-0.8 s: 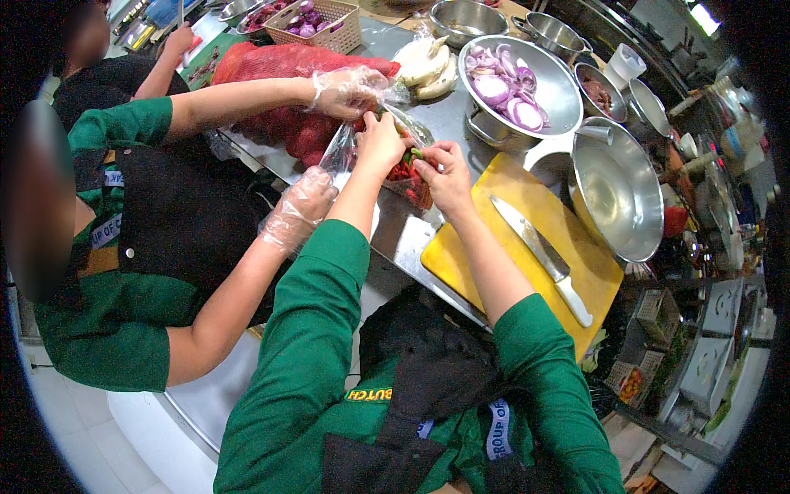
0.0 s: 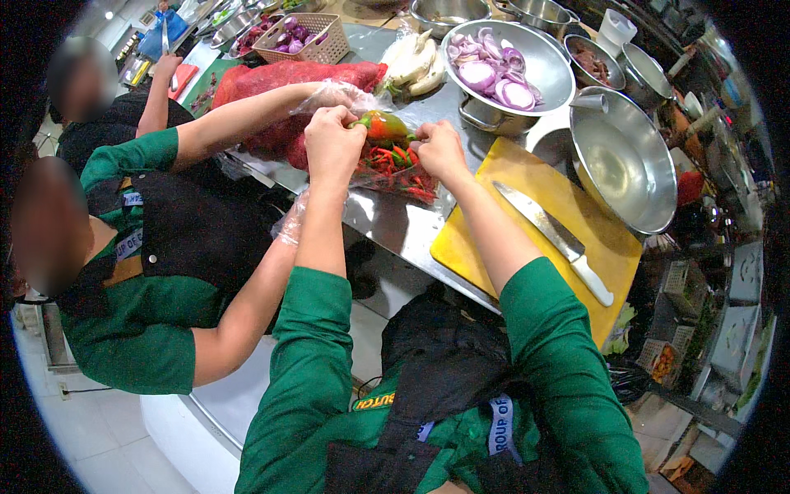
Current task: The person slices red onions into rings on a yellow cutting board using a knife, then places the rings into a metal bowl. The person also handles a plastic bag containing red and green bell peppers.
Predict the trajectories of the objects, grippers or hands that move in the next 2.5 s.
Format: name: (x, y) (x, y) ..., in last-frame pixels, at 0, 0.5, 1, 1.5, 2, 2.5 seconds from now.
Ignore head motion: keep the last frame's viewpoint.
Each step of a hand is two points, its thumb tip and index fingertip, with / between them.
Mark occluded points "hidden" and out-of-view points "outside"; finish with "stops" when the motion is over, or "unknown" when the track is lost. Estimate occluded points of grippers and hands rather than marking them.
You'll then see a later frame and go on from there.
clear plastic bag of peppers: (390, 163) (402, 176) (386, 164) stops
red bell pepper: hidden (430, 145) (458, 183) (543, 180) (540, 183) hidden
green bell pepper: (385, 128) (397, 147) (431, 172) (520, 180) stops
orange bell pepper: hidden hidden (333, 168) (386, 214) (423, 227) (545, 176)
left hand: (361, 126)/(352, 121) (373, 145)/(371, 135) (443, 170)/(434, 151) (448, 221)/(448, 209) (443, 264)/(447, 260) (479, 285)/(485, 278)
right hand: (413, 145)/(419, 137) (427, 117)/(429, 110) (439, 188)/(443, 157) (540, 172)/(564, 155) (408, 210)/(416, 197) (529, 192)/(557, 169)

